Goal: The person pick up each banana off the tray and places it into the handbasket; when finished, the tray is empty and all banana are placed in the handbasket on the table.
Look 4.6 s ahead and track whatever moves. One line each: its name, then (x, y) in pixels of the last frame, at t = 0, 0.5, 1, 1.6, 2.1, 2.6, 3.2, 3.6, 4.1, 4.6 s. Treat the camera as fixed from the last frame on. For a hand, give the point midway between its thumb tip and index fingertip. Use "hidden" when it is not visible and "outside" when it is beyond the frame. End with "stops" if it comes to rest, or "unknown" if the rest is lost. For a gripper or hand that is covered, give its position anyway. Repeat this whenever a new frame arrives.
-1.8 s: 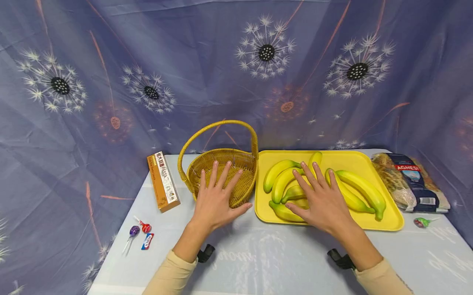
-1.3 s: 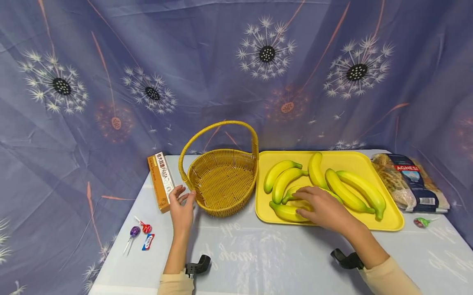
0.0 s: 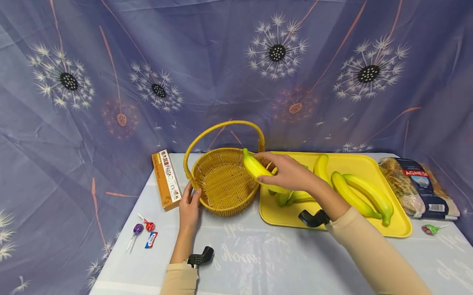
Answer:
yellow banana: (257, 169) (241, 166) (228, 176) (220, 182) (214, 175) (214, 171) (213, 169) (211, 171) (220, 168) (220, 168)
right hand: (256, 168) (231, 154) (217, 156) (220, 161) (224, 163) (222, 161) (218, 162) (207, 164) (211, 161) (220, 170)

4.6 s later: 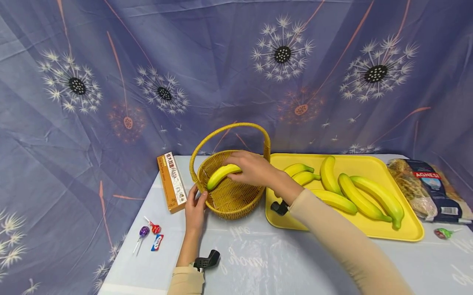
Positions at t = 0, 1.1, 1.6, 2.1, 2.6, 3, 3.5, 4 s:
yellow banana: (330, 198) hidden (316, 197) (315, 196) (313, 196) (304, 189) (285, 182) (260, 171)
right hand: (225, 172) (295, 191) (318, 199) (321, 199) (319, 198) (309, 191) (291, 183) (265, 172)

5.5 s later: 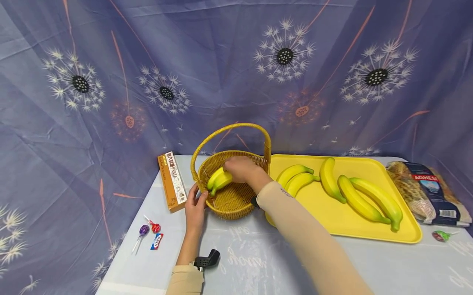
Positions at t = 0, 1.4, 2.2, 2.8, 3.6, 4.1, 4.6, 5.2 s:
yellow banana: (225, 178) (229, 177) (234, 177) stops
yellow banana: (298, 182) (298, 182) (298, 182) (298, 182) (294, 189) (294, 192) (299, 208) (304, 208)
right hand: (230, 175) (234, 173) (240, 170) (247, 160) (298, 180) (303, 183) (297, 190) (299, 190)

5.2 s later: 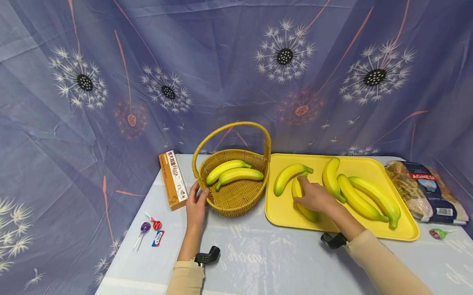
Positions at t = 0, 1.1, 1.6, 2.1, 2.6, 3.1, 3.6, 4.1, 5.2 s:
yellow banana: (302, 204) (259, 173) (237, 170) (228, 179) (227, 196) (227, 198) (230, 196) (232, 198) (242, 197)
right hand: (299, 189) (260, 171) (233, 166) (229, 181) (236, 195) (235, 197) (234, 195) (241, 199) (244, 174)

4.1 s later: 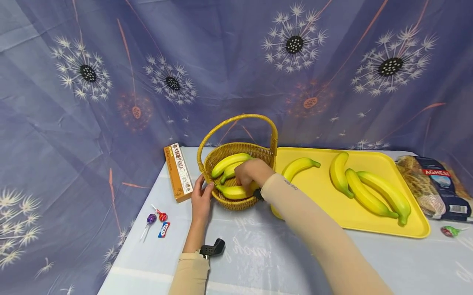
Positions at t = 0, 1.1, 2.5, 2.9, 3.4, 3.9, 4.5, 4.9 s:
yellow banana: (296, 166) (296, 166) (290, 171) (290, 170) (292, 169) (295, 162) (267, 166) (240, 174)
right hand: (247, 194) (250, 169) (298, 166) (299, 167) (298, 168) (297, 160) (273, 160) (251, 168)

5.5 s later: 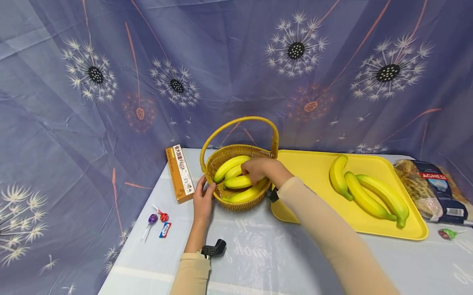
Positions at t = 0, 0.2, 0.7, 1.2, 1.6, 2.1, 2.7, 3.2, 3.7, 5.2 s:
right hand: (251, 180) (249, 182) (241, 182) (238, 184) (240, 184) (240, 179) (244, 177) (245, 170) (246, 172) (291, 163)

